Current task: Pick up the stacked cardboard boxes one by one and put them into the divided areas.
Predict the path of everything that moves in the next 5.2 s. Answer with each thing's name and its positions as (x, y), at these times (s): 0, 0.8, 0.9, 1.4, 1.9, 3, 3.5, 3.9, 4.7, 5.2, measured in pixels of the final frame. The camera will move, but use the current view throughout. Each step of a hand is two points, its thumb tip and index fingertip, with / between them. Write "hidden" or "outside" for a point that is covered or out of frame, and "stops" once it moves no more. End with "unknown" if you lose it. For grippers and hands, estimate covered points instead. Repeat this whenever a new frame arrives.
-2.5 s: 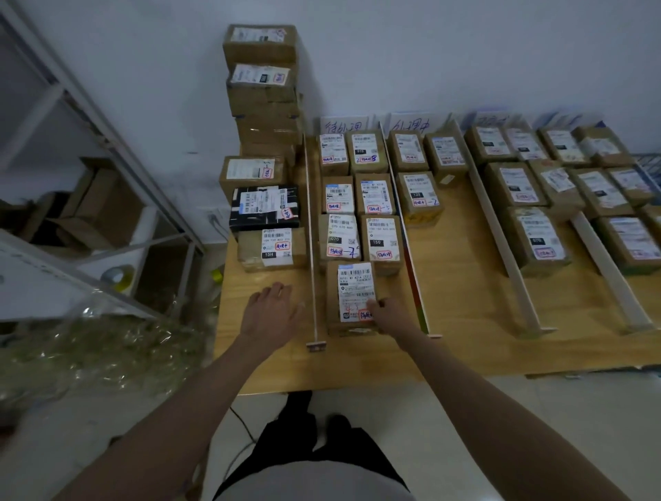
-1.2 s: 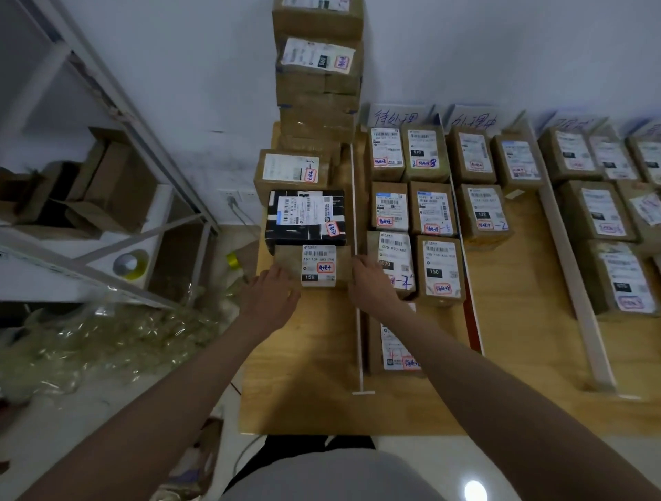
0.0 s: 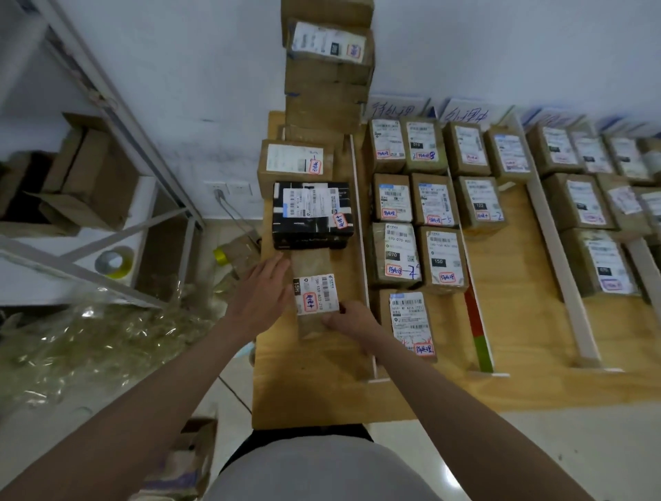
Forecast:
small brown box with crosswise white label: (315, 294) (459, 309) (492, 323) (587, 355) (571, 265) (525, 213) stops
left hand: (288, 284)/(284, 260) (410, 300)/(398, 280) (443, 315)/(427, 290) (542, 356)/(521, 329) (527, 274)/(508, 258) (517, 248)/(499, 232) (532, 295)/(501, 273) (474, 335)/(444, 309) (323, 201)/(303, 181) (305, 71)/(287, 54)
right hand: (325, 316)/(330, 311) (479, 341)/(471, 332) (513, 357)/(504, 350) (615, 390)/(601, 378) (598, 286)/(586, 279) (574, 235)/(572, 225) (602, 289)/(602, 267) (567, 313)/(567, 283) (420, 189)/(424, 170) (374, 83)/(384, 64)

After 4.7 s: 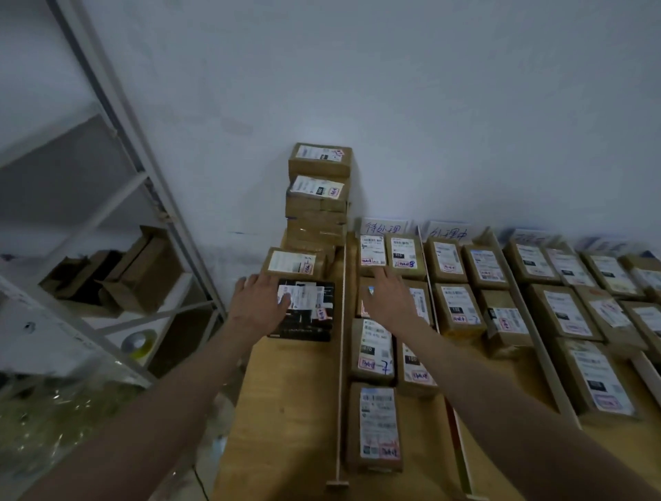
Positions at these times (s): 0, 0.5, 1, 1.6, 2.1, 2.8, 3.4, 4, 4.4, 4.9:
brown box with 060 label: (317, 196) (317, 196) (318, 193) (314, 227) (346, 260) (426, 342) (433, 439) (423, 423) stops
left hand: (288, 291)/(278, 277) (291, 205)/(283, 195) (301, 189)/(293, 180) (302, 205)/(298, 190) (333, 221)/(327, 211) (381, 364)/(371, 355) (383, 451)/(372, 432) (377, 451)/(368, 438) (376, 451)/(370, 435) (377, 449)/(375, 419)
right hand: (366, 286)/(372, 272) (339, 213)/(349, 201) (337, 196)/(338, 186) (330, 226)/(343, 231) (363, 260)/(367, 269) (456, 361)/(455, 368) (462, 452)/(469, 470) (445, 434)/(459, 445) (442, 441)/(458, 442) (451, 447)/(456, 435)

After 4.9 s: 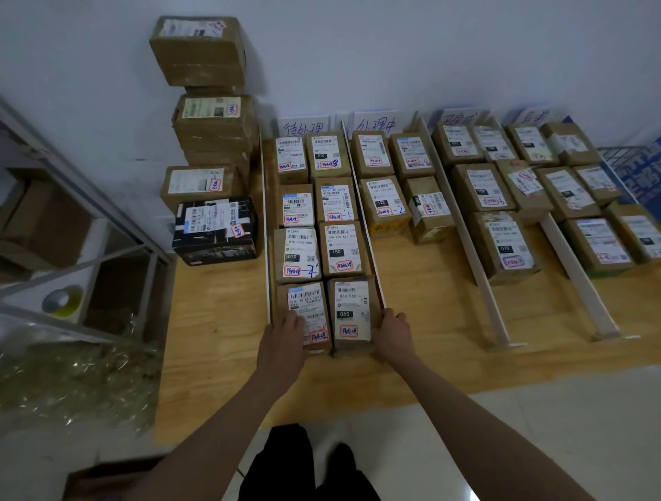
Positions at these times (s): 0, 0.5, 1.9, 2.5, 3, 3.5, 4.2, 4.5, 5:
black box with white label: (216, 229) (216, 229) (217, 225) (215, 246) (225, 258) (216, 252) (285, 211) (357, 245) (448, 296)
left hand: (307, 345)/(304, 320) (315, 338)/(302, 315) (193, 244)/(183, 232) (189, 247)/(177, 233) (198, 258)/(190, 228) (163, 254)/(162, 244) (224, 225)/(223, 218) (293, 257)/(288, 238) (385, 316)/(368, 294)
right hand: (377, 328)/(383, 317) (376, 317)/(382, 304) (244, 242)/(245, 217) (222, 277)/(209, 260) (224, 267)/(244, 263) (218, 260)/(232, 267) (290, 219)/(298, 238) (371, 256)/(374, 271) (477, 311)/(477, 329)

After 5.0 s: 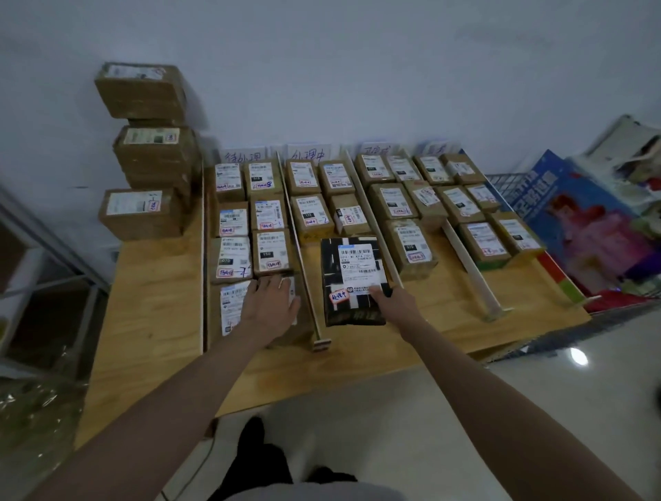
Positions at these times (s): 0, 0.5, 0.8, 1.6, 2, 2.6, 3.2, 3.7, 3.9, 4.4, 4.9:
black box with white label: (354, 279) (347, 269) (337, 262) (326, 256) stops
brown box with faded label marked -5: (140, 212) (140, 212) (140, 212) (140, 212) (140, 212) (140, 212) (140, 212) (140, 212) (144, 210) (147, 234) (156, 238)
left hand: (297, 294)/(286, 280) (300, 268)/(289, 257) (297, 255)/(288, 248) (289, 256)/(278, 252) (275, 254)/(262, 244) (191, 282)/(174, 269) (112, 248)/(102, 239) (110, 210)/(101, 200) (116, 214)/(109, 205) (124, 224)/(119, 220) (130, 228)/(129, 217)
right hand: (371, 283)/(376, 302) (363, 271)/(366, 285) (352, 266)/(356, 275) (341, 260)/(349, 265) (339, 234)/(345, 220) (267, 253)/(273, 234) (186, 230)/(199, 222) (156, 204)/(164, 197) (154, 208)/(159, 194) (152, 243)/(156, 236) (153, 239)/(163, 247)

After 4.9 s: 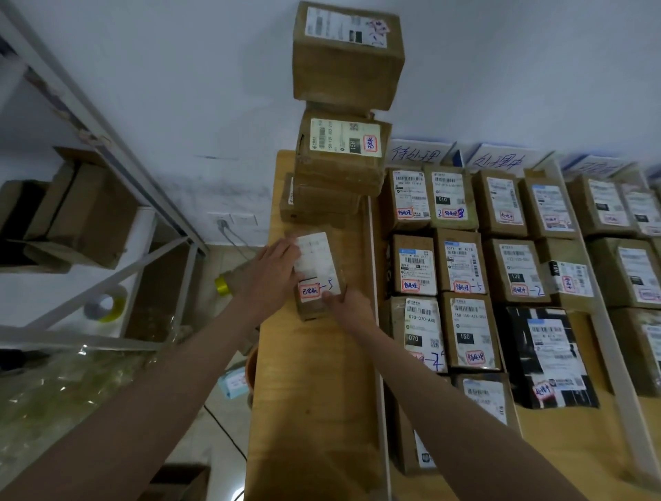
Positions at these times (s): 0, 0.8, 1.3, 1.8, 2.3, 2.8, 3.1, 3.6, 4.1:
brown box with faded label marked -5: (315, 272) (381, 292) (556, 404) outside outside outside outside outside outside
left hand: (301, 272)/(298, 253) (340, 312)/(324, 289) (488, 414)/(456, 378) outside outside outside outside outside outside
right hand: (327, 293)/(331, 298) (402, 317)/(398, 324) (595, 451)/(568, 439) outside outside outside outside outside outside

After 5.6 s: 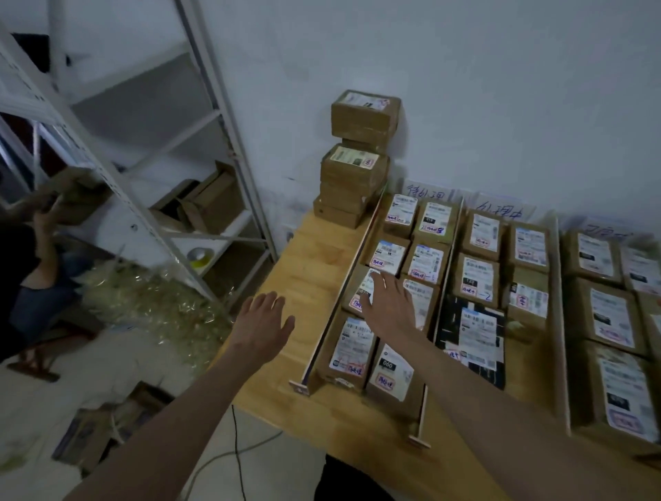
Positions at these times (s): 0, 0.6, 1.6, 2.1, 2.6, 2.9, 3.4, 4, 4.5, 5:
brown box with yellowish label: (352, 168) (352, 168) (353, 166) (348, 192) (339, 217) (364, 213) (411, 241) (485, 345) (613, 484) outside
left hand: (294, 312)/(284, 294) (303, 234)/(296, 222) (330, 165)/(324, 158) (331, 168)/(321, 158) (325, 183)/(324, 170) (324, 190)/(326, 178) (355, 228)/(355, 221) (421, 324)/(421, 304) (523, 447)/(512, 409) (611, 450)/(589, 428)
right hand: (365, 292)/(374, 273) (368, 236)/(379, 228) (360, 174)/(362, 171) (359, 196)/(381, 203) (341, 216)/(351, 224) (362, 216)/(364, 226) (405, 257)/(411, 263) (492, 376)/(494, 386) outside outside

